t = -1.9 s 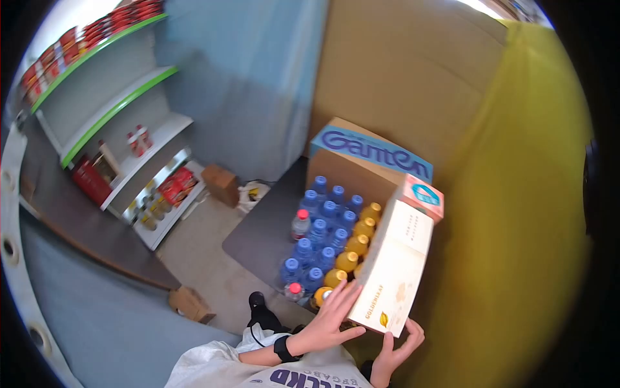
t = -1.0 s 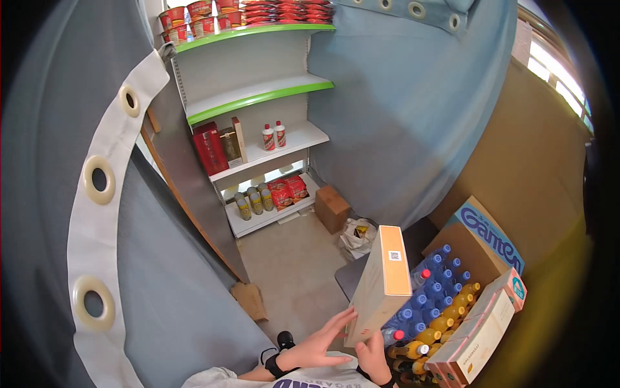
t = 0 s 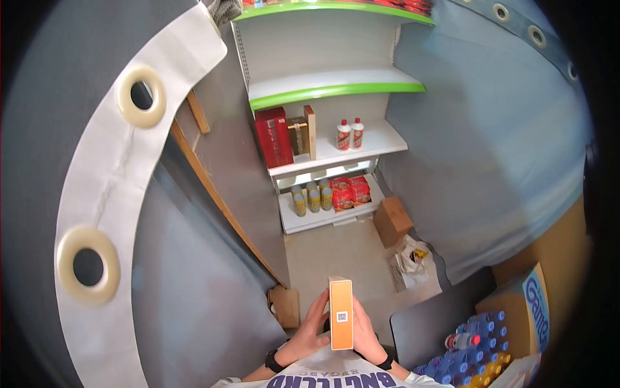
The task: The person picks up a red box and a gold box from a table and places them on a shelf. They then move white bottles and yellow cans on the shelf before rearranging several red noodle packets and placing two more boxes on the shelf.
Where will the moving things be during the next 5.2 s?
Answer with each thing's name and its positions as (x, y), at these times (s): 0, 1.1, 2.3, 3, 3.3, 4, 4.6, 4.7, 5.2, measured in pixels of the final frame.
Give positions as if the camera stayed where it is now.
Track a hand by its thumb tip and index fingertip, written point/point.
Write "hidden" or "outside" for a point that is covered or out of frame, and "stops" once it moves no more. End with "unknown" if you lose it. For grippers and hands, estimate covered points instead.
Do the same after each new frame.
white and orange Goldenleaf carton: (341, 312) (374, 209) (333, 132) (317, 146) (319, 147) (319, 138) stops
left hand: (338, 336)/(325, 290) (379, 207)/(365, 198) (334, 124)/(327, 119) (320, 126)/(318, 127) (317, 130)/(315, 130) (316, 128)/(306, 127) (319, 129)/(310, 129) (318, 129)/(308, 130) (309, 138)/(299, 138)
right hand: (348, 307)/(348, 289) (385, 204)/(376, 204) (331, 125)/(331, 127) (315, 124)/(314, 130) (316, 126)/(317, 132) (318, 120)/(318, 122) (319, 119)/(319, 124) (320, 117)/(321, 124) (328, 122)/(330, 125)

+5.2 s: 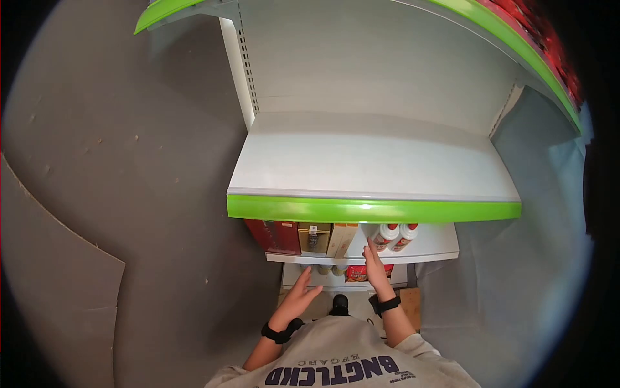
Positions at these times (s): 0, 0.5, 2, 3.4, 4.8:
left hand: (319, 285)/(309, 265) (320, 327)/(318, 308) unknown
right hand: (366, 245)/(369, 237) (369, 317)/(366, 311) unknown

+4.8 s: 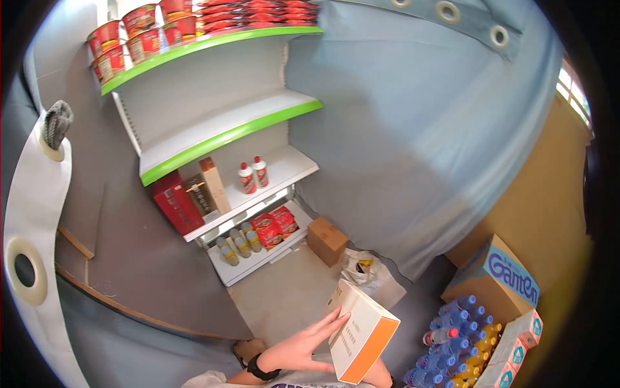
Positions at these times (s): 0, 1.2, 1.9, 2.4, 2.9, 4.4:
white and orange Goldenleaf carton: (360, 332) (270, 201) (239, 168) (228, 166) (224, 179) hidden
white bottle with red cap: (247, 178) (247, 178) (247, 178) (247, 178) (247, 178) (237, 187)
white bottle with red cap: (261, 172) (261, 172) (261, 172) (261, 172) (261, 172) (246, 182)
left hand: (335, 367)/(348, 313) (278, 219)/(258, 200) (243, 178)/(236, 176) (231, 174)/(226, 173) (223, 180)/(224, 179) (216, 173)/(213, 172)
right hand: (337, 358)/(346, 329) (278, 214)/(274, 199) (243, 174)/(244, 171) (228, 164)/(229, 166) (223, 169)/(222, 176) (239, 179)/(238, 177)

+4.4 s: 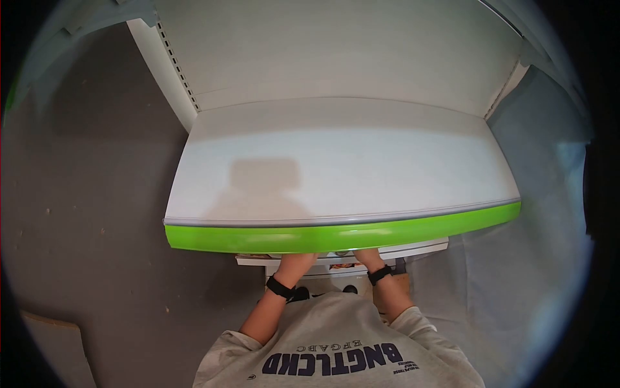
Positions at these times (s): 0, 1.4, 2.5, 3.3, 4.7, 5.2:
right hand: (350, 239)/(350, 232) (367, 233)/(369, 227) (367, 236)/(369, 229) (366, 238)/(372, 230) (328, 244)/(330, 235) (325, 244)/(329, 233)

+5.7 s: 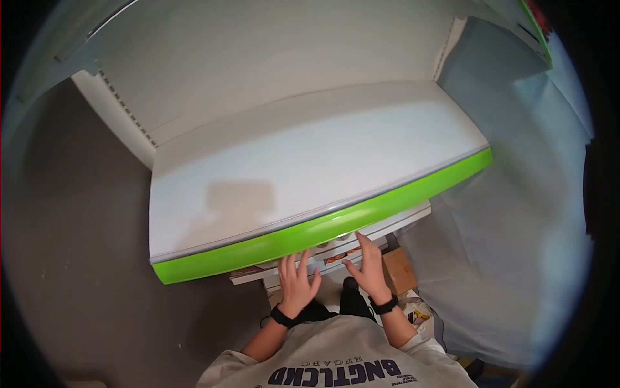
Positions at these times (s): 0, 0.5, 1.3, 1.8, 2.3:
left hand: (315, 268)/(306, 248) (358, 311)/(366, 298) outside/(453, 387) outside outside
right hand: (346, 259)/(360, 231) (415, 313)/(422, 302) outside outside outside

